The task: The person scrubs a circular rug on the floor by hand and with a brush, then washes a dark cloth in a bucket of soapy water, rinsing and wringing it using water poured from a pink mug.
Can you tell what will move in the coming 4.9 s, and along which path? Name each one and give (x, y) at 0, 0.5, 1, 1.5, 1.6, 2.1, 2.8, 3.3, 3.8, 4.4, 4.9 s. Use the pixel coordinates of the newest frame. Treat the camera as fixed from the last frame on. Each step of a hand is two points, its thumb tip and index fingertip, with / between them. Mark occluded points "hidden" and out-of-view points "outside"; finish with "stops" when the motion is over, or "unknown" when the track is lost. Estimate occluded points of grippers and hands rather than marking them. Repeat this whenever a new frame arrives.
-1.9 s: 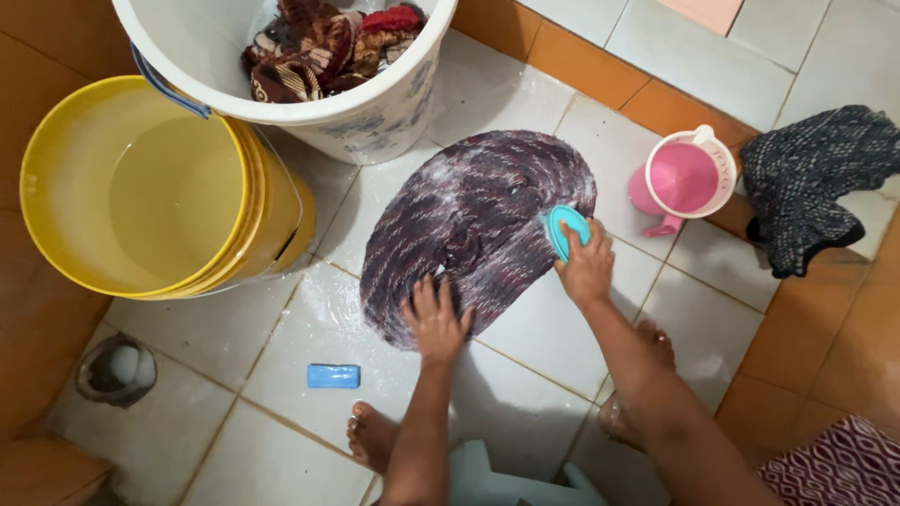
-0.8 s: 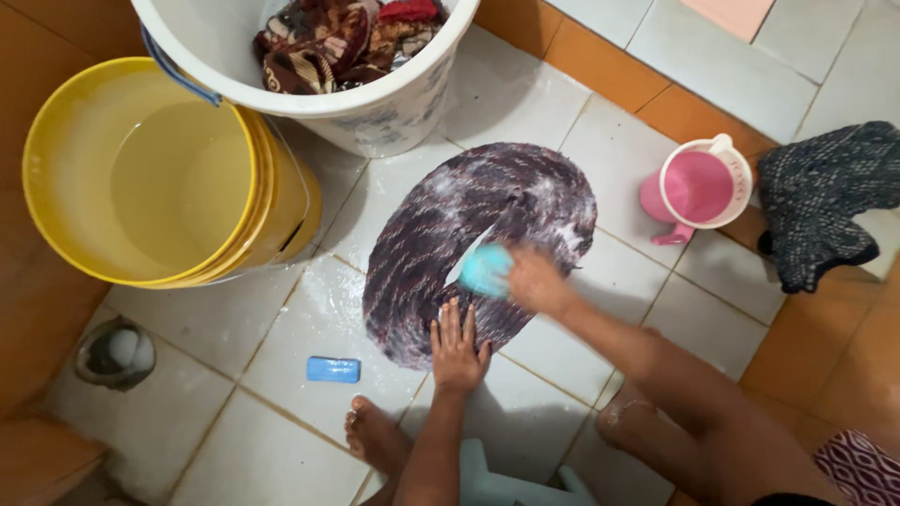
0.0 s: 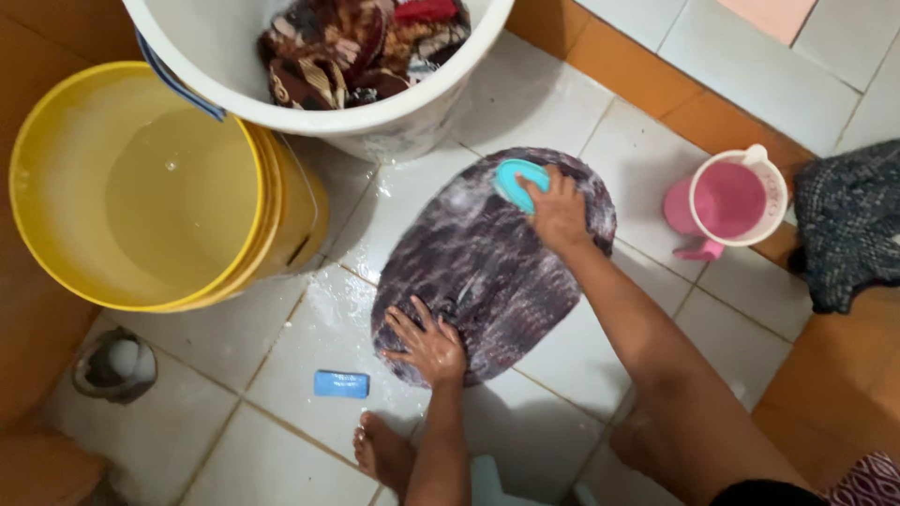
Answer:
dark purple oval rug: (492, 264) (493, 263) (496, 263) (496, 267) (495, 265) (503, 250) (496, 265) (501, 251) (499, 250) (494, 262) (497, 261)
turquoise scrub brush: (522, 184) (502, 196) (496, 183) (460, 199) (522, 153) (427, 289) (455, 215) (443, 263) (451, 293) (532, 316) (536, 354)
right hand: (525, 217)/(510, 181) (514, 227)/(496, 189) (512, 215)/(490, 177) (485, 214)/(453, 194) (523, 190)/(518, 145) (461, 303)/(422, 284) (474, 224)/(452, 209) (470, 279)/(436, 255) (470, 296)/(436, 292) (554, 316)/(518, 319) (565, 342)/(525, 347)

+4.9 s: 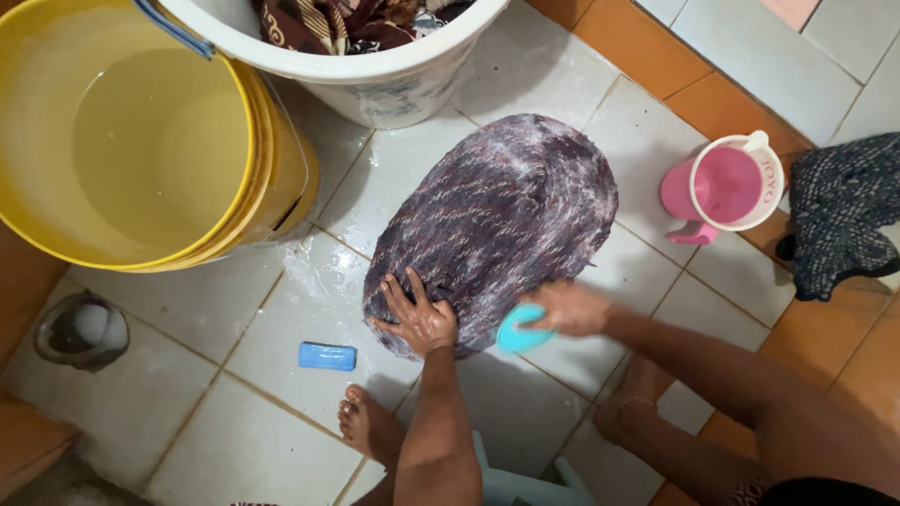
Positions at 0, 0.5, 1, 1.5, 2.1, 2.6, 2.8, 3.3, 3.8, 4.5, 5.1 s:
dark purple oval rug: (492, 232) (482, 235) (488, 226) (504, 254) (510, 279) (508, 272) (516, 265) (609, 299) (737, 486) outside (595, 267)
turquoise scrub brush: (525, 327) (608, 147) (619, 119) stops
left hand: (435, 305)/(408, 267) (435, 303)/(407, 269) (418, 307)/(371, 314) (430, 302)/(425, 303) (455, 343)/(419, 327) (425, 337)/(417, 318) (440, 293)/(437, 286) (610, 215)/(653, 152) unknown
right hand: (556, 315)/(517, 319) (601, 185)/(652, 151) (541, 349)/(537, 311) (511, 354)/(505, 324) (523, 375)/(516, 351) (518, 385)/(510, 359) (534, 349)/(535, 320) (619, 351)/(744, 241) outside/(761, 335) outside/(555, 481) (593, 288)/(608, 224)

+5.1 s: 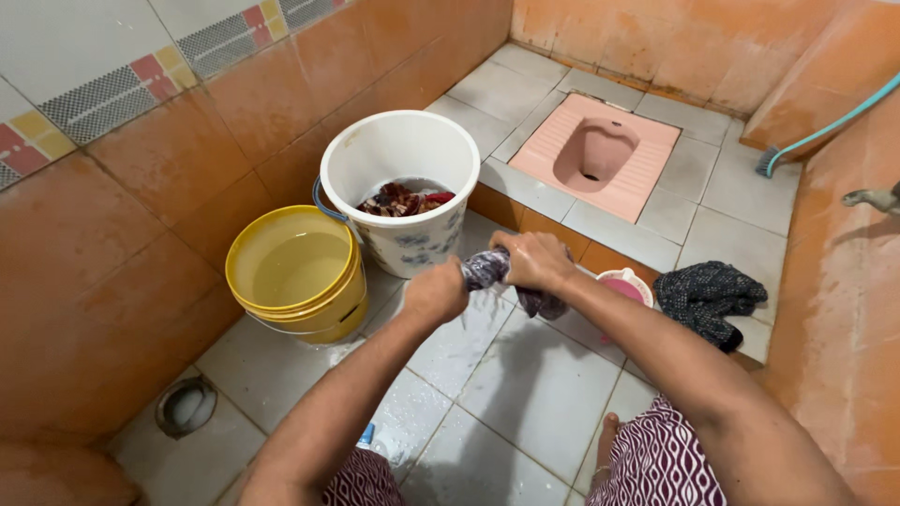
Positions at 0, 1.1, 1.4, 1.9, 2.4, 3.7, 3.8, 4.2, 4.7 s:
dark purple oval rug: (499, 273) (502, 275) (549, 279) (484, 308) (461, 231) (557, 211) (560, 202) (513, 244) (473, 265)
left hand: (459, 286)/(455, 274) (473, 218)/(504, 224) (475, 270)/(482, 208) (441, 222)/(448, 209) (422, 248)/(416, 225) (527, 236)/(538, 228) (497, 236)/(515, 209) (502, 255)/(442, 189) (417, 229)/(447, 195)
right hand: (497, 276)/(497, 250) (502, 264)/(489, 260) (540, 207)/(502, 232) (526, 277)/(458, 340) (495, 255)/(493, 217) (504, 221)/(476, 227) (511, 202)/(473, 214) (532, 203)/(478, 252) (515, 309)/(494, 301)

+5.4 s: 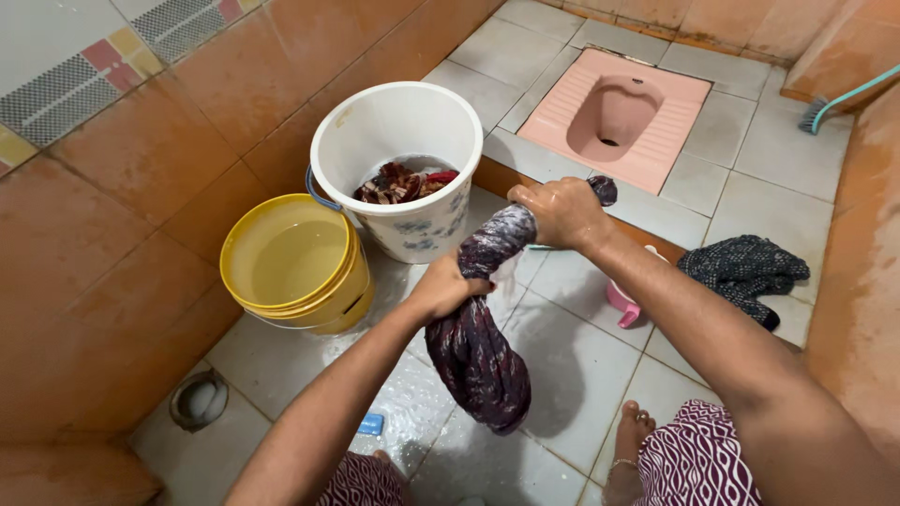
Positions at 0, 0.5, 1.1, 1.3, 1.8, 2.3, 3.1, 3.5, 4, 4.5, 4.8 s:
dark purple oval rug: (481, 309) (503, 315) (477, 266) (495, 261) (543, 252) (522, 355) (499, 279) (488, 275) (481, 258) (491, 252) (450, 272)
left hand: (487, 289)/(474, 272) (509, 288)/(510, 287) (468, 241)/(454, 208) (490, 293)/(479, 225) (459, 248)/(487, 216) (472, 269)/(477, 263) (457, 277)/(458, 259) (447, 256)/(434, 205) (445, 216)/(434, 215) (436, 230)/(437, 224) (373, 200)/(376, 204)
right hand: (516, 220)/(518, 202) (517, 236)/(528, 201) (514, 217)/(479, 239) (547, 178)/(487, 188) (544, 214)/(500, 224) (525, 300)/(495, 315) (496, 284)/(486, 244) (484, 280)/(480, 225) (473, 281)/(466, 199) (549, 124)/(539, 132) (614, 88)/(623, 95)

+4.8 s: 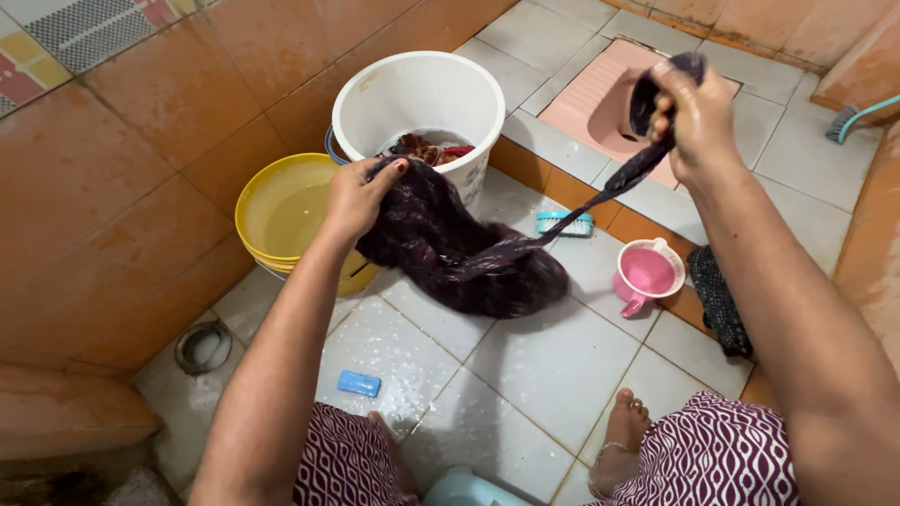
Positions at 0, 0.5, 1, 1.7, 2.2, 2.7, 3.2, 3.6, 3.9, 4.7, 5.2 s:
dark purple oval rug: (471, 246) (452, 278) (503, 276) (483, 270) (489, 303) (487, 297) (494, 288) (463, 273) stops
pink plastic mug: (648, 273) (648, 273) (648, 273) (648, 273) (648, 273) (648, 273) (648, 273) (648, 267) (635, 262) (305, 217) (326, 201)
left hand: (403, 165)/(405, 170) (503, 209)/(494, 197) (451, 275)/(448, 264) (547, 316)/(543, 287) (427, 333)/(412, 328) (419, 302)/(414, 305) (415, 313)/(399, 323) (386, 246)/(365, 217) (370, 225)/(362, 224) (369, 242)/(357, 239) (374, 243)/(361, 243)
right hand: (659, 70)/(668, 79) (485, 250)/(477, 213) (496, 199)/(502, 182) (651, 227)/(621, 207) (534, 330)/(534, 314) (543, 294)/(544, 299) (574, 297)/(583, 296) (637, 302)/(672, 284) (640, 276)/(651, 268) (330, 195)/(332, 200) (334, 220)/(335, 211)

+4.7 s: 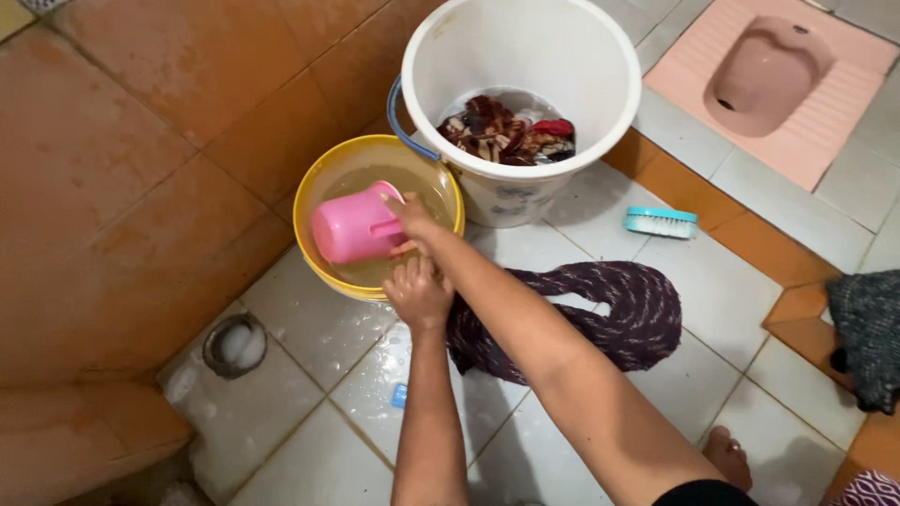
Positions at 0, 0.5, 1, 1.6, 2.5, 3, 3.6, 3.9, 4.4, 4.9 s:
pink plastic mug: (360, 225) (392, 209) (500, 250) (653, 378) (682, 359) (747, 406) (685, 307) (702, 223) (640, 179) (627, 191)
left hand: (443, 266)/(428, 262) (448, 266)/(432, 267) (447, 261)/(436, 260) (558, 299)/(557, 319) (582, 304)/(598, 301) (661, 335)/(682, 342) (615, 273)/(636, 285) (516, 259)/(523, 280) (531, 279)/(541, 289) (514, 297)/(499, 286)
right hand: (392, 197)/(391, 200) (398, 232)/(398, 219) (544, 319)/(530, 296) (703, 429)/(694, 413) (739, 403)/(728, 386) (772, 383)/(778, 382) (752, 253)/(731, 273) (768, 195)/(753, 214) (680, 141)/(659, 145) (703, 212)/(698, 210)

